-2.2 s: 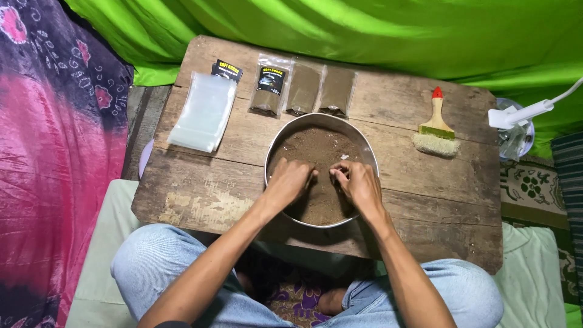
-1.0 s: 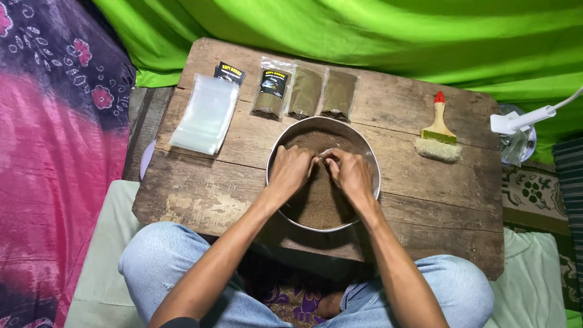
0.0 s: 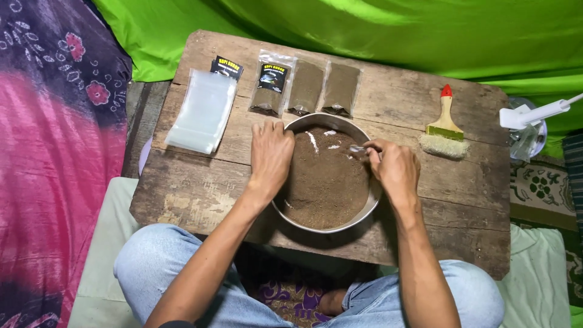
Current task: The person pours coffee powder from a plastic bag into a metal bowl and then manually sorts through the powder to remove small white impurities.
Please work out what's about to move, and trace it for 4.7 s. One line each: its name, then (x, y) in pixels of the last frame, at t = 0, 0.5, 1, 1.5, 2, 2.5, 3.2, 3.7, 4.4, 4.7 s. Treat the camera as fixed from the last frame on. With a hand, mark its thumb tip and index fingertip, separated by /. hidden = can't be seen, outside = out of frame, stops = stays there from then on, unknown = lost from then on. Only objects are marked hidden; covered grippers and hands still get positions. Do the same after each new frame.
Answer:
small white spoon: (359, 149) (363, 152) (367, 160) (353, 184) (354, 184) (336, 187) (344, 178) (350, 168) (339, 166) (360, 143)
left hand: (287, 143)/(288, 143) (284, 151)/(286, 152) (298, 160)/(293, 164) (307, 175)/(299, 181) (309, 177)/(302, 183) (294, 181)/(294, 186) (296, 176)/(303, 173) (301, 169)/(300, 168) (293, 155)/(294, 152) (290, 143)/(294, 141)
right hand: (366, 156)/(361, 152) (364, 157)/(361, 156) (367, 160)/(365, 162) (358, 177)/(354, 180) (360, 179)/(355, 182) (346, 180)/(341, 180) (346, 175)/(343, 177) (359, 164)/(355, 164) (347, 170)/(341, 166) (362, 150)/(356, 145)

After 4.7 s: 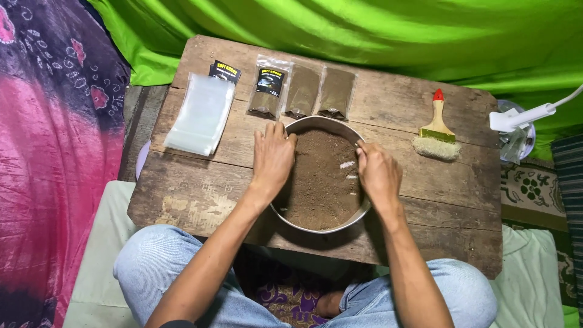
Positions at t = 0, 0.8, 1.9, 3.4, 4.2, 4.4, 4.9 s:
small white spoon: (357, 146) (333, 137) (348, 162) (340, 176) (325, 209) (348, 188) (358, 193)
small white spoon: hidden hidden hidden (304, 168) (318, 203) (301, 175) (298, 174)
left hand: (289, 146)/(293, 144) (300, 140)/(305, 137) (289, 152)/(294, 152) (293, 174)/(293, 177) (302, 198)/(301, 202) (296, 179)/(291, 184) (292, 178)/(290, 184)
right hand: (360, 153)/(354, 148) (341, 144)/(336, 139) (346, 162)/(343, 157) (347, 173)/(342, 174) (331, 200)/(329, 206) (355, 182)/(350, 185) (359, 185)/(360, 189)

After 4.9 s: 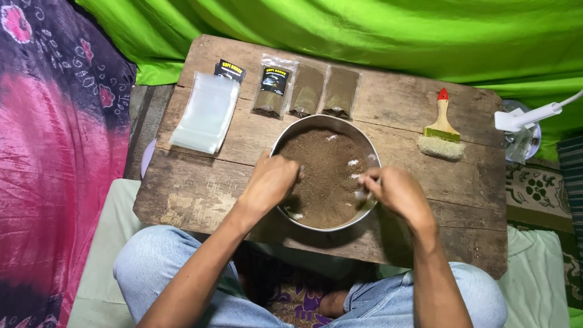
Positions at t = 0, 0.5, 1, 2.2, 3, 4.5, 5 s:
small white spoon: (361, 191) (359, 177) (344, 173) (336, 134) hidden hidden (352, 203)
left hand: (294, 176)/(293, 182) (285, 168)/(286, 168) (293, 165)/(298, 163) (296, 145)/(300, 143) (291, 133)/(293, 131) (290, 188)/(289, 188) (283, 201)/(285, 201)
right hand: (362, 184)/(363, 187) (360, 181)/(364, 184) (346, 175)/(345, 175) (341, 141)/(337, 137) (298, 173)/(294, 170) (334, 197)/(342, 196) (344, 204)/(350, 205)

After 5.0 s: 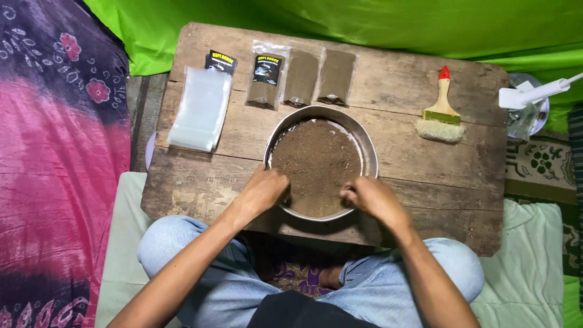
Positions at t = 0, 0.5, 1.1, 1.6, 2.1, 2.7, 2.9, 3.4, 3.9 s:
small white spoon: (347, 193) (335, 200) (316, 203) (325, 188) (336, 203) (313, 191) (337, 191) (360, 163) (350, 157)
small white spoon: hidden (298, 196) (307, 204) (299, 200) (291, 197) (304, 187) hidden hidden hidden
left hand: (279, 193)/(282, 193) (293, 197)/(292, 192) (297, 193)/(299, 194) (289, 191)/(294, 189) (279, 186)/(283, 187) (293, 183)/(297, 183) (278, 170)/(282, 172) (267, 157)/(273, 159) (279, 155)/(283, 153)
right hand: (340, 195)/(346, 194) (341, 193)/(334, 194) (322, 199)/(320, 200) (332, 189)/(331, 188) (337, 201)/(336, 200) (320, 189)/(322, 188) (344, 185)/(344, 183) (357, 176)/(358, 174) (352, 156)/(351, 155)

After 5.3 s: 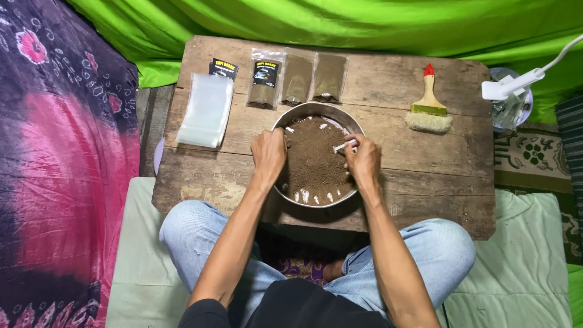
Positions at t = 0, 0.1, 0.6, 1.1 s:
left hand: (282, 138)/(280, 143) (284, 141)/(284, 146) (308, 132)/(320, 127) (325, 163)/(319, 127)
right hand: (351, 147)/(347, 141) (345, 147)/(341, 143) (333, 149)/(339, 115) (388, 157)/(343, 121)

